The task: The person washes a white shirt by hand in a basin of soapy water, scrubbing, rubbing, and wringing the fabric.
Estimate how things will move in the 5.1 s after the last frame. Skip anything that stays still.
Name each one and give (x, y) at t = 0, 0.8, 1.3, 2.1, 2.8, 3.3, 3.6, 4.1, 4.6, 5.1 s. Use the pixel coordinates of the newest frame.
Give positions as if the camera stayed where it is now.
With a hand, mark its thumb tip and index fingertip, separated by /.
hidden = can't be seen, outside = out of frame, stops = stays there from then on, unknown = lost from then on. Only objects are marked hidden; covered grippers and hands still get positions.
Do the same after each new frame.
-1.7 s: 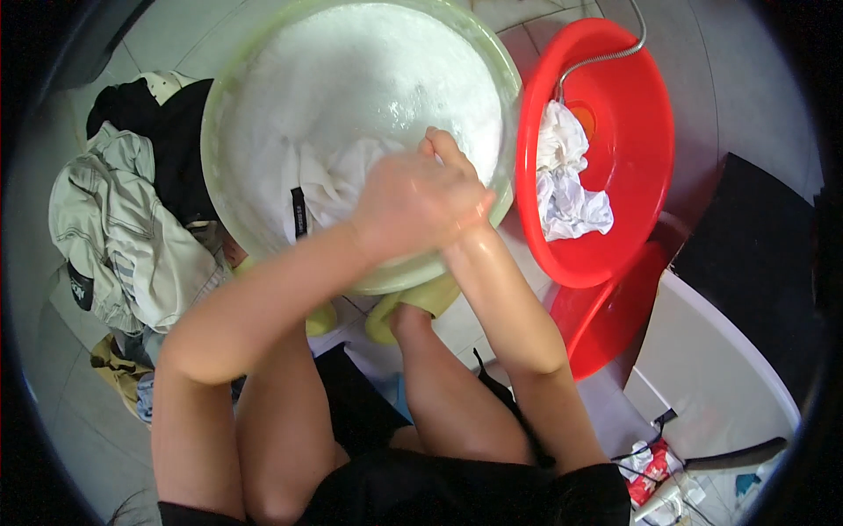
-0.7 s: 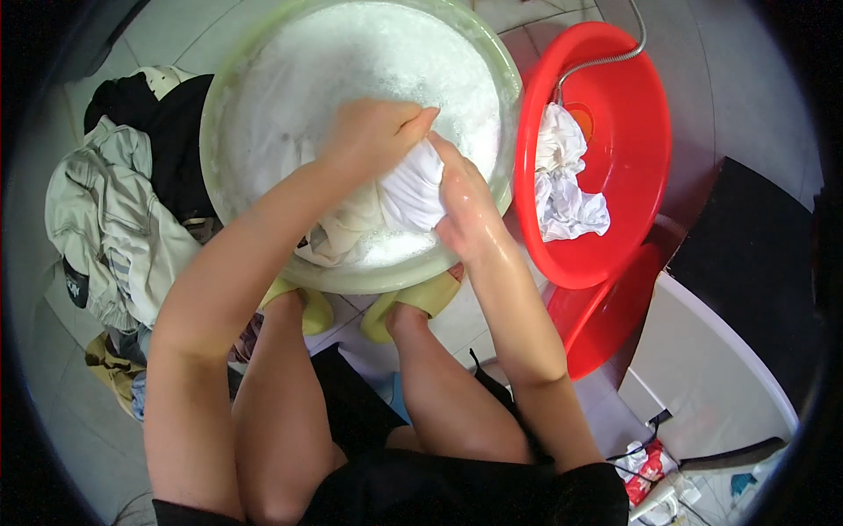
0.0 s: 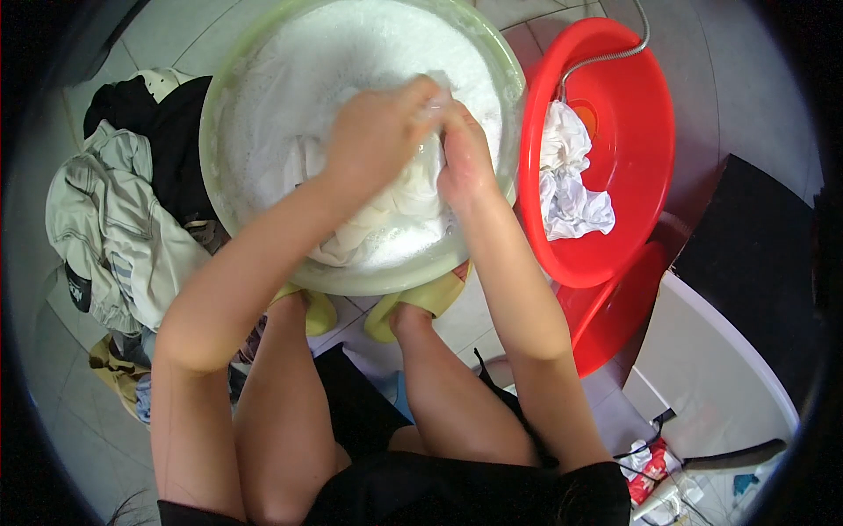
white shirt: (389, 200) (330, 180) (346, 188) (359, 184) (377, 166) (382, 216) (386, 202) (373, 182) (368, 194) (330, 177)
left hand: (425, 118)/(413, 117) (465, 152)/(437, 160) (511, 196)/(485, 190) (487, 205)/(455, 204) (369, 33)/(390, 72) (399, 205)/(416, 166) (416, 154)/(399, 151) (368, 115)/(352, 96) (431, 116)/(415, 124) (464, 155)/(440, 155)
right hand: (437, 99)/(422, 110) (436, 141)/(413, 151) (459, 162)/(435, 159) (423, 167)/(416, 175) (408, 201)/(414, 164) (456, 233)/(453, 192) (441, 191)/(445, 169) (406, 131)/(419, 125) (410, 110)/(380, 114) (424, 134)/(409, 154)

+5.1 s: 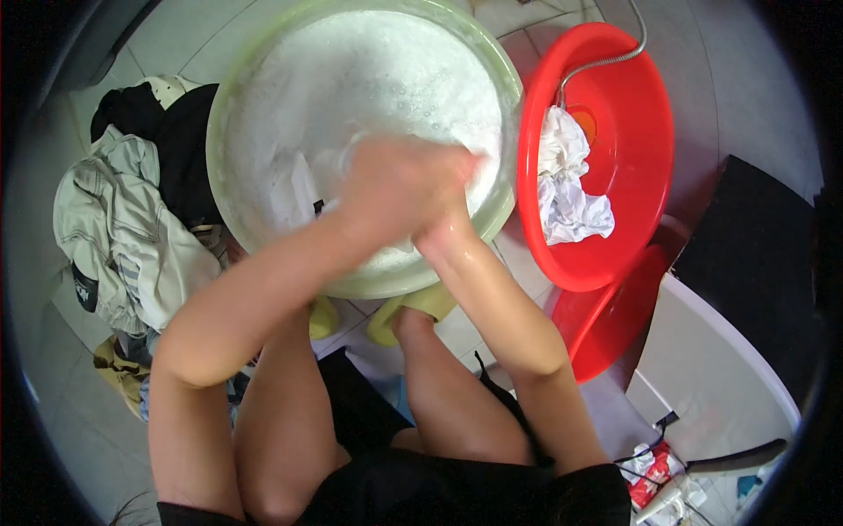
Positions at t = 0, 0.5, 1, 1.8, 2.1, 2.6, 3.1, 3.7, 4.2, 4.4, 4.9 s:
white shirt: (323, 187) (378, 188) (340, 197) (399, 218) (398, 227) (437, 228) (439, 215) (389, 210) (404, 206) (416, 218) (410, 230)
left hand: (450, 161)/(428, 162) (378, 109)/(374, 118) (438, 174)/(435, 159) (387, 194)/(375, 188) (424, 205)/(425, 191) (491, 421)/(497, 371) (353, 207)/(363, 201) (369, 145)/(355, 107) (439, 334)/(456, 291) (353, 218)/(358, 192) (383, 193)/(388, 174)
right hand: (413, 142)/(398, 162) (413, 145)/(416, 144) (410, 113)/(399, 124) (436, 150)/(419, 174) (439, 175)/(424, 177) (465, 211)/(437, 187) (564, 288)/(531, 241) (466, 235)/(477, 165) (486, 223)/(453, 180) (501, 240)/(447, 172) (461, 267)/(422, 203)

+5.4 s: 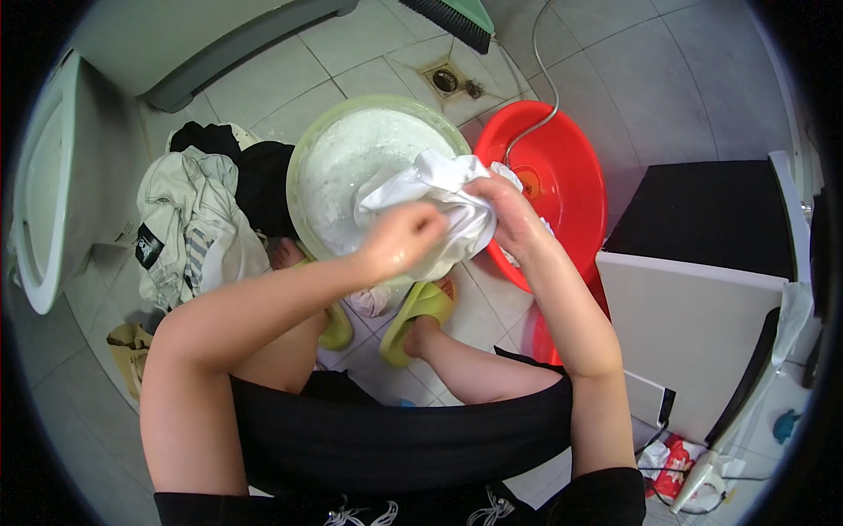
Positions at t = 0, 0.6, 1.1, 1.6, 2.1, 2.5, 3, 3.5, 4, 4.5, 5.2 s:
white shirt: (441, 195) (510, 193) (432, 177) (624, 152) (523, 171) (463, 198) (493, 229) (472, 220) (513, 234) (493, 234) (452, 199)
left hand: (433, 235)/(432, 226) (414, 175)/(422, 146) (387, 124)/(401, 133) outside outside/(473, 1) (407, 172)/(399, 162) (450, 219)/(449, 198) (490, 167)/(487, 165) (498, 207)/(489, 157) (464, 222)/(448, 201) (443, 183)/(427, 185)
right hand: (465, 190)/(448, 177) (633, 201)/(602, 145) (504, 172)/(504, 162) (732, 145)/(708, 115) (626, 140)/(612, 111) (531, 170)/(515, 160) (559, 181)/(539, 178) (523, 187)/(508, 182) (591, 178)/(560, 169) (524, 218)/(506, 215) (493, 187)/(467, 164)

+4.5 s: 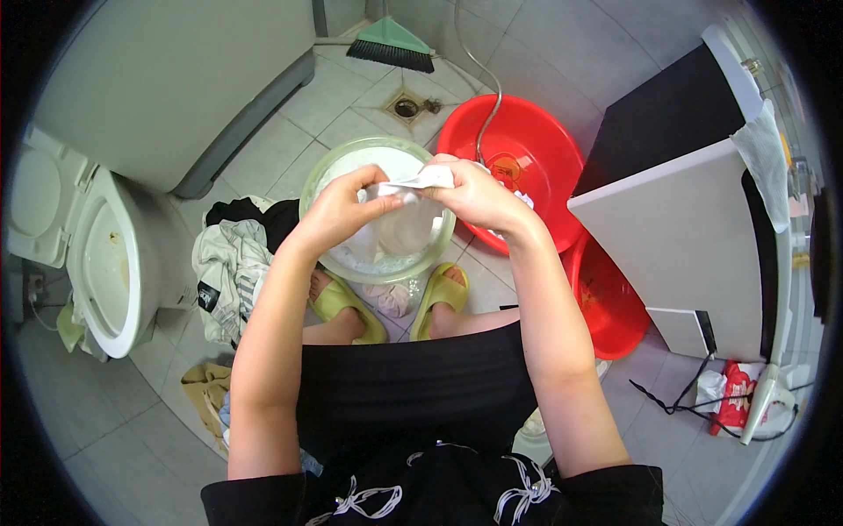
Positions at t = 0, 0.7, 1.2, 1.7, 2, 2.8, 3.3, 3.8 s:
white shirt: (408, 204) (398, 195) (395, 236) (397, 230) (383, 229) (386, 227) (382, 211) (387, 221)
left hand: (389, 203)/(380, 194) (386, 186)/(386, 192) (384, 205)/(376, 205) (389, 198)/(387, 191) (394, 198)/(391, 202) (392, 188)/(388, 199) (372, 211)/(367, 212) (375, 211)/(373, 214)
right hand: (414, 185)/(410, 188) (418, 176)/(403, 167) (395, 200)/(398, 202) (404, 180)/(397, 188) (387, 187)/(376, 195) (392, 192)/(383, 203) (411, 190)/(411, 189) (395, 200)/(396, 200)

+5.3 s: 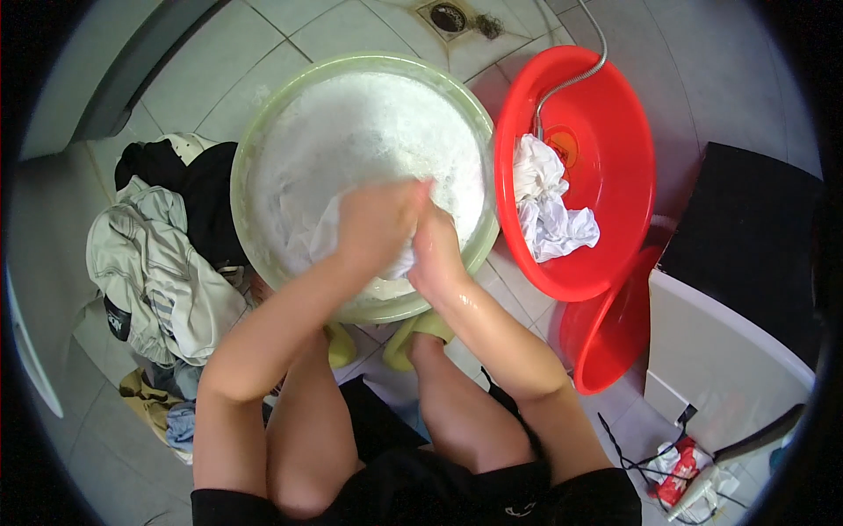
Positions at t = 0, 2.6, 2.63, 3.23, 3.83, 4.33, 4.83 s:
white shirt: (393, 267) (345, 218) (339, 220) (394, 245) (387, 242) (356, 218) (384, 268)
left hand: (427, 200)/(407, 211) (450, 213)/(433, 211) (440, 199)/(424, 200) (367, 232)/(357, 216) (370, 193)/(361, 174) (446, 240)/(430, 234) (423, 200)/(405, 209)
right hand: (407, 188)/(386, 203) (398, 199)/(389, 192) (404, 190)/(387, 190) (447, 242)/(446, 205) (400, 186)/(408, 183) (397, 169)/(382, 169) (396, 190)/(374, 194)

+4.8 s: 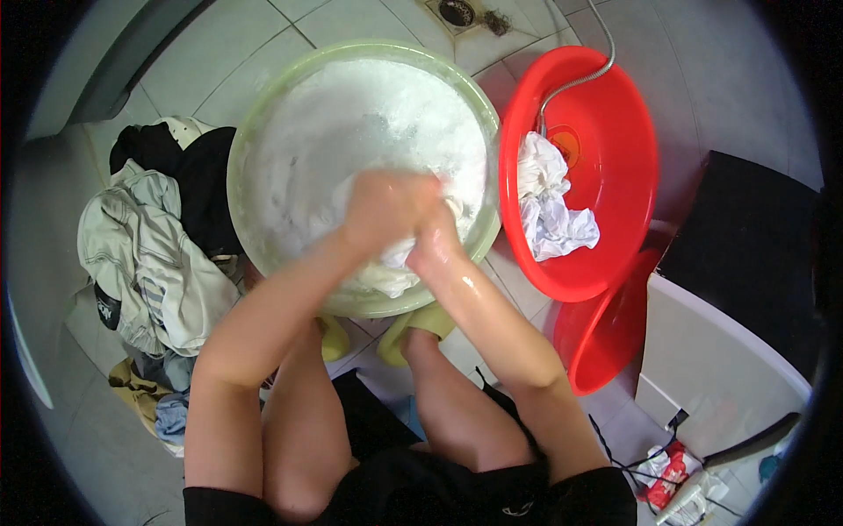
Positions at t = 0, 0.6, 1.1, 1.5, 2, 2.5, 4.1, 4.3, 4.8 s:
white shirt: (390, 260) (401, 233) (396, 218) (387, 231) (390, 241) (396, 246) (387, 219) (393, 234) (404, 226)
left hand: (436, 192)/(416, 200) (396, 176)/(381, 180) (367, 180)/(364, 169) (365, 176)/(351, 160) (430, 189)/(420, 195) (424, 177)/(404, 191) (481, 239)/(470, 238) (411, 165)/(397, 171) (365, 189)/(330, 195)
right hand: (407, 181)/(384, 183) (425, 187)/(431, 209) (441, 196)/(444, 190) (417, 191)/(424, 172) (409, 164)/(386, 177) (415, 181)/(390, 182) (446, 184)/(428, 188) (413, 180)/(390, 189) (466, 234)/(476, 222)

